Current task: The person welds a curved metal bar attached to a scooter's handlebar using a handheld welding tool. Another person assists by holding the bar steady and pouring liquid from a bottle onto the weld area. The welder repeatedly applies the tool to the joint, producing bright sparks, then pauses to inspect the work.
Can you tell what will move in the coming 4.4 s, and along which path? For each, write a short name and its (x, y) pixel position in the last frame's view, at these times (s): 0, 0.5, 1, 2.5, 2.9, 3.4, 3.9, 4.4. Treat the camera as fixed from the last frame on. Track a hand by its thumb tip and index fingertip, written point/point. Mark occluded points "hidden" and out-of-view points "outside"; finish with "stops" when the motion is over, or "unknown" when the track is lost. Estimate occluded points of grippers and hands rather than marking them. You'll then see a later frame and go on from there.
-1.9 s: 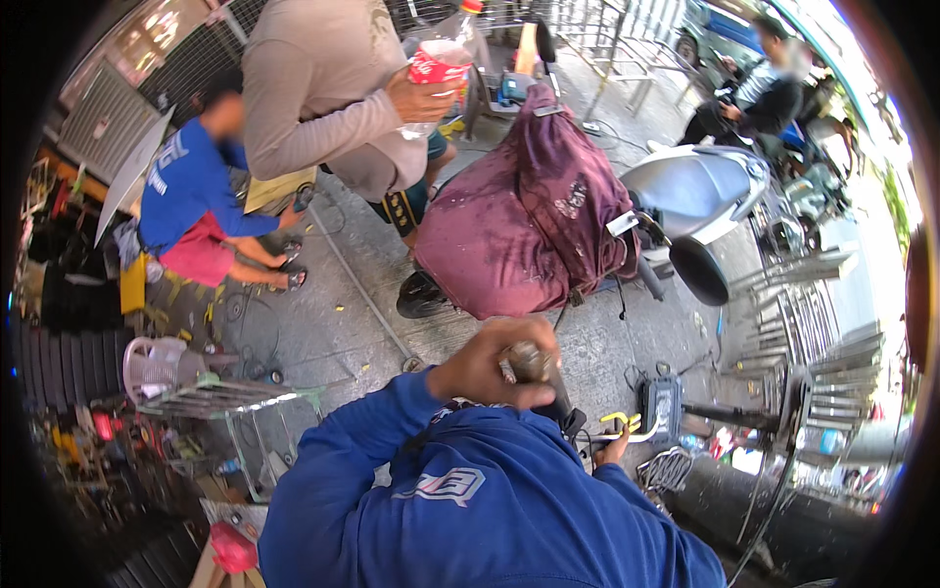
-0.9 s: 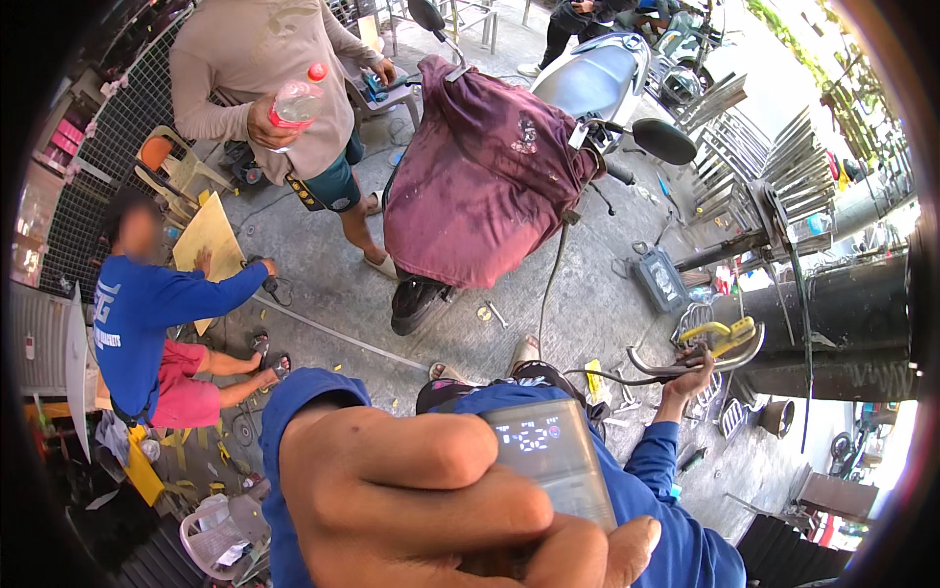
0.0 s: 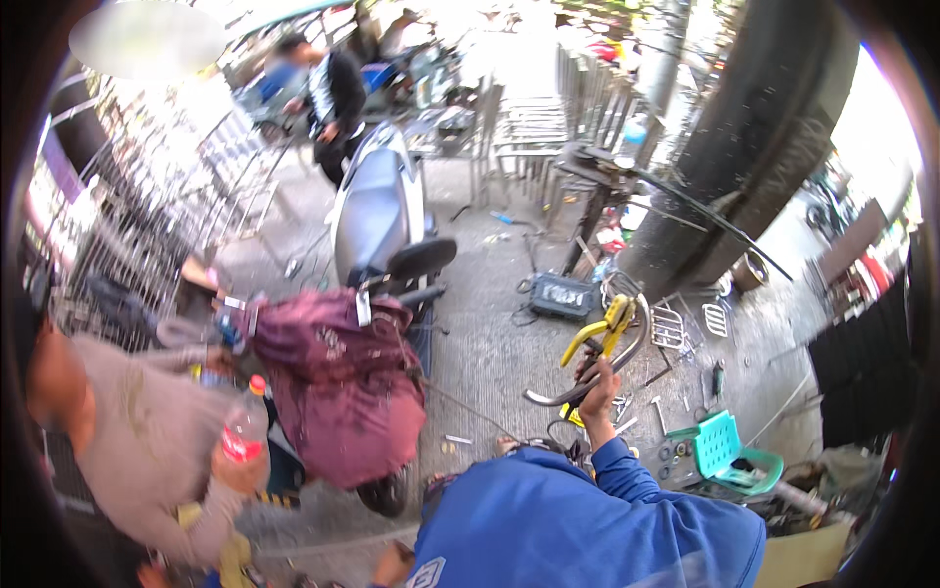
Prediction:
curved stainless steel bar: (605, 373) (595, 401) (601, 405) (594, 395) (595, 391) (594, 393) (569, 386) (470, 341)
yellow welding electrode holder with rod: (605, 332) (594, 363) (598, 372) (589, 360) (587, 362) (588, 359) (575, 347) (555, 355)
left hand: (417, 557)/(401, 548) (407, 530)/(401, 515) (413, 526)/(412, 508) (415, 518)/(415, 505) (410, 523)/(397, 518) (427, 516)/(422, 510) (556, 413)/(563, 370) (471, 378)/(452, 344)
right hand: (605, 356)/(588, 353) (594, 385)/(575, 385) (602, 391)/(581, 391) (598, 372)/(586, 397) (595, 377)/(580, 395) (595, 381)/(575, 399) (569, 380)/(546, 364) (545, 396)/(562, 366)

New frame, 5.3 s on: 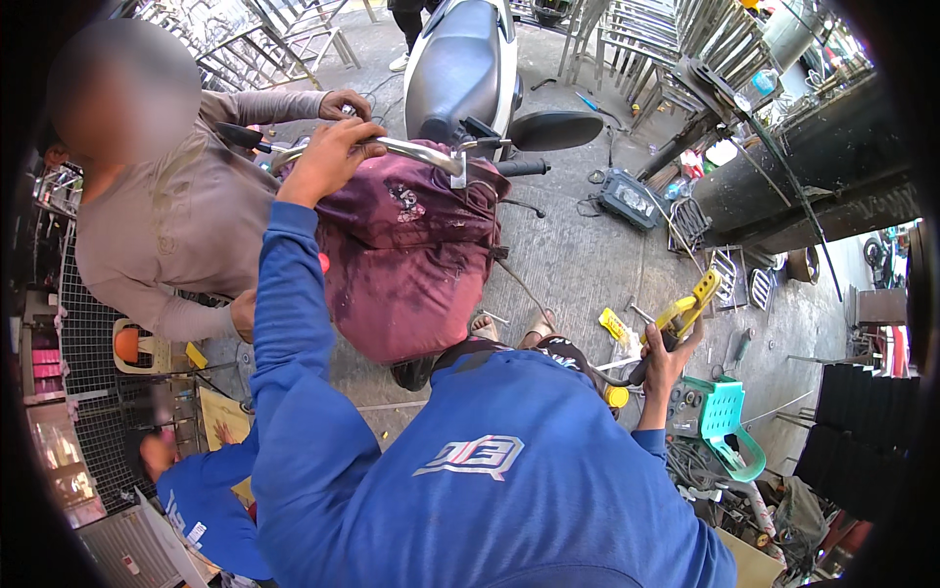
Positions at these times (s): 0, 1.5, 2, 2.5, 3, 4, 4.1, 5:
curved stainless steel bar: (374, 141) (381, 149) (385, 148) (384, 148) (362, 174) (367, 315) (343, 320) (352, 233)
yellow welding electrode holder with rod: (686, 310) (676, 310) (673, 309) (674, 306) (674, 310) (697, 320) (703, 319) (694, 292)
left hand: (381, 150)/(380, 133) (408, 160)/(398, 143) (406, 159)/(391, 143) (404, 156)/(390, 142) (373, 186)/(354, 168) (358, 335)/(332, 330) (337, 354)/(307, 353) (358, 245)/(340, 223)
right hand: (648, 326)/(692, 310) (649, 316)/(691, 304) (639, 319)/(682, 308) (636, 320)/(679, 307) (637, 326)/(680, 310) (674, 338)/(700, 315) (679, 338)/(707, 316) (668, 299)/(702, 290)

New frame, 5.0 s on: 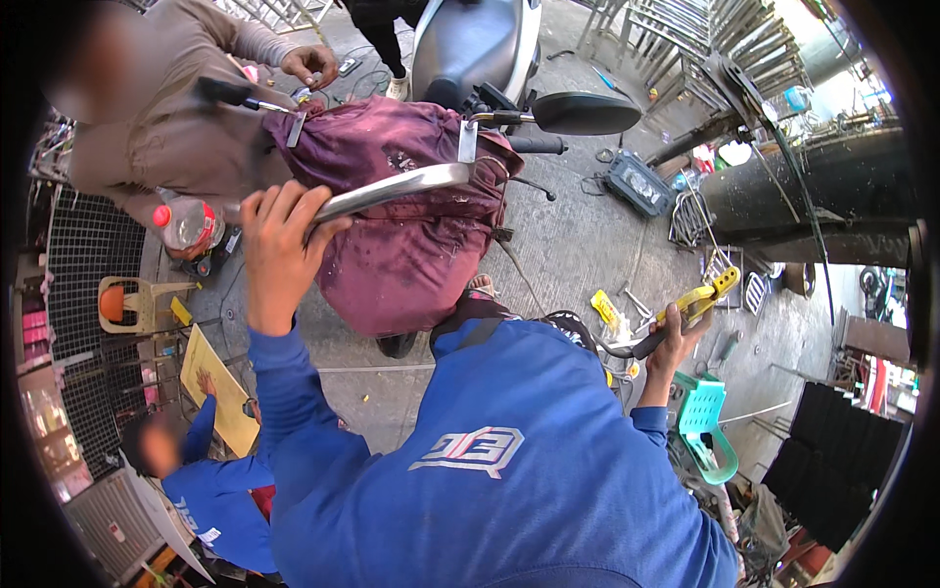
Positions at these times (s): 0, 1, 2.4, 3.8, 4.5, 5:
curved stainless steel bar: (341, 206) (373, 142) (368, 148) (367, 155) (357, 154) (372, 155)
yellow welding electrode holder with rod: (699, 300) (682, 319) (659, 297) (675, 317) (678, 301) (669, 308)
left hand: (346, 219)/(327, 193) (380, 155)/(375, 131) (397, 159)/(372, 142) (409, 165)/(368, 148) (414, 155)/(376, 146) (403, 164)/(363, 145)
right hand: (672, 304)/(707, 298) (634, 364)/(700, 312) (613, 348)/(679, 288) (635, 349)/(690, 314) (657, 311)/(691, 301) (644, 318)/(682, 310)

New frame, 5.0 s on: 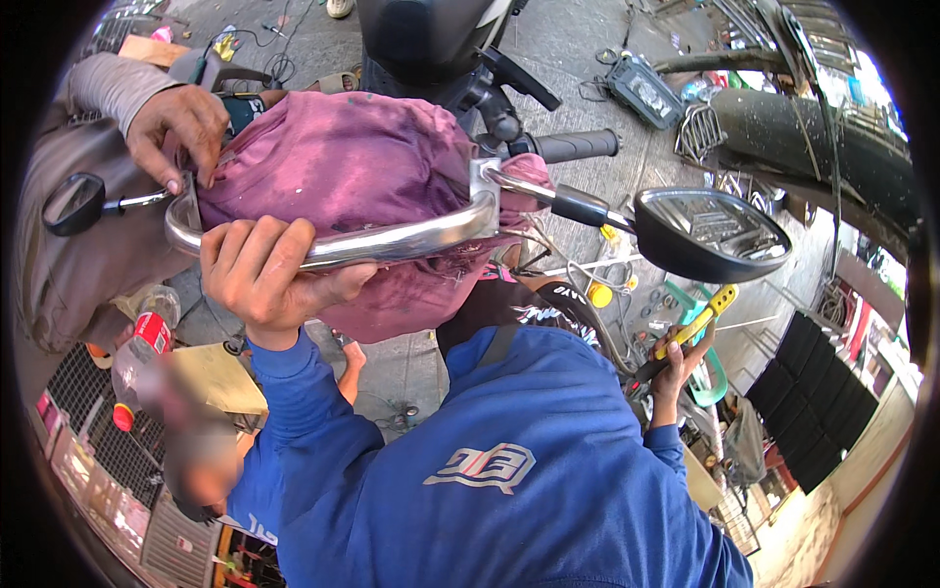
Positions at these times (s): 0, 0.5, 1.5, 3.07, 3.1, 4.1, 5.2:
curved stainless steel bar: (326, 253) (336, 243) (335, 244) (468, 195) (467, 192) (461, 182) (301, 219)
left hand: (383, 261)/(303, 230) (382, 256)/(300, 224) (384, 255)/(300, 226) (364, 214)/(281, 204) (362, 211)/(280, 201) (354, 207)/(275, 187) (355, 217)/(275, 192)
right hand: (672, 342)/(707, 316) (670, 349)/(705, 323) (671, 346)/(707, 319) (689, 327)/(721, 299) (689, 327)/(722, 299) (688, 336)/(716, 310) (682, 341)/(714, 314)

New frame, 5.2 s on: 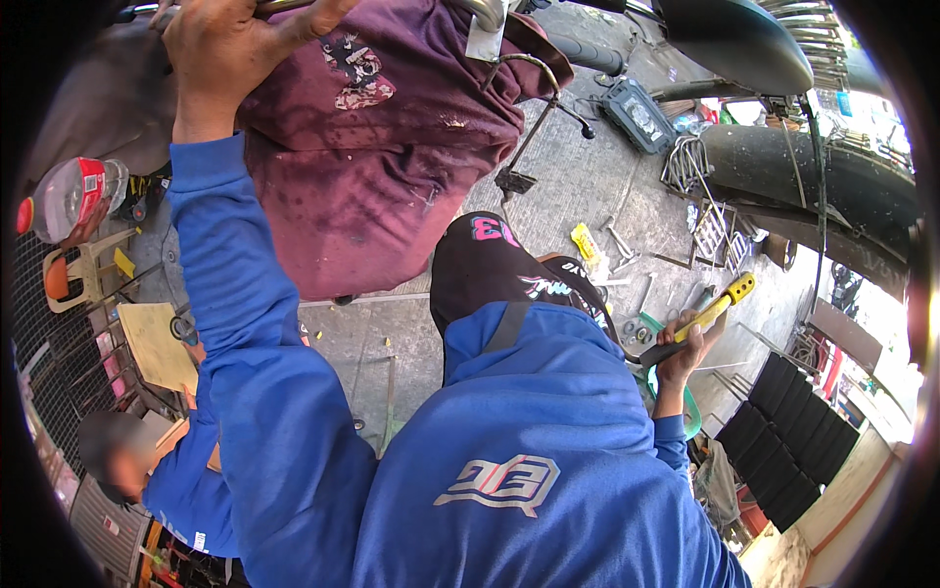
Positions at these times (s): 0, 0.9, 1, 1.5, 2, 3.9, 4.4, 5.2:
curved stainless steel bar: (301, 3) (318, 10) (318, 12) (303, 29) (314, 28) (336, 28) stops
yellow welding electrode holder with rod: (714, 310) (732, 327) (731, 327) (730, 303) stops
left hand: outside (360, 22)/(295, 6) (360, 25)/(297, 6) (387, 42)/(306, 25) (378, 46)/(301, 13) (352, 39)/(275, 13) stops
right hand: (695, 324)/(723, 303) (689, 391)/(742, 309) (684, 396)/(737, 311) (701, 360)/(738, 290) (702, 365)/(736, 295) (671, 400)/(737, 292) (671, 401)/(737, 287) (667, 400)/(733, 283)

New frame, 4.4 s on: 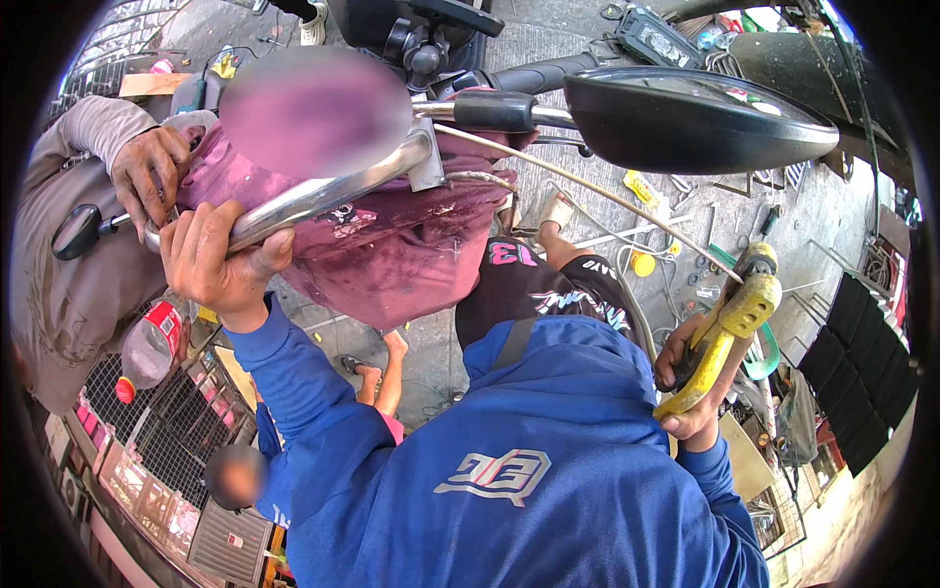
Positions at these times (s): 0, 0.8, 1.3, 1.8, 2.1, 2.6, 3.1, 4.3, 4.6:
right hand: (657, 425)/(746, 300) (652, 425)/(741, 296) (656, 422)/(739, 295) (654, 422)/(740, 296) (652, 426)/(743, 298) (645, 422)/(748, 301) (654, 418)/(737, 293) (646, 411)/(724, 293) (639, 414)/(721, 296)

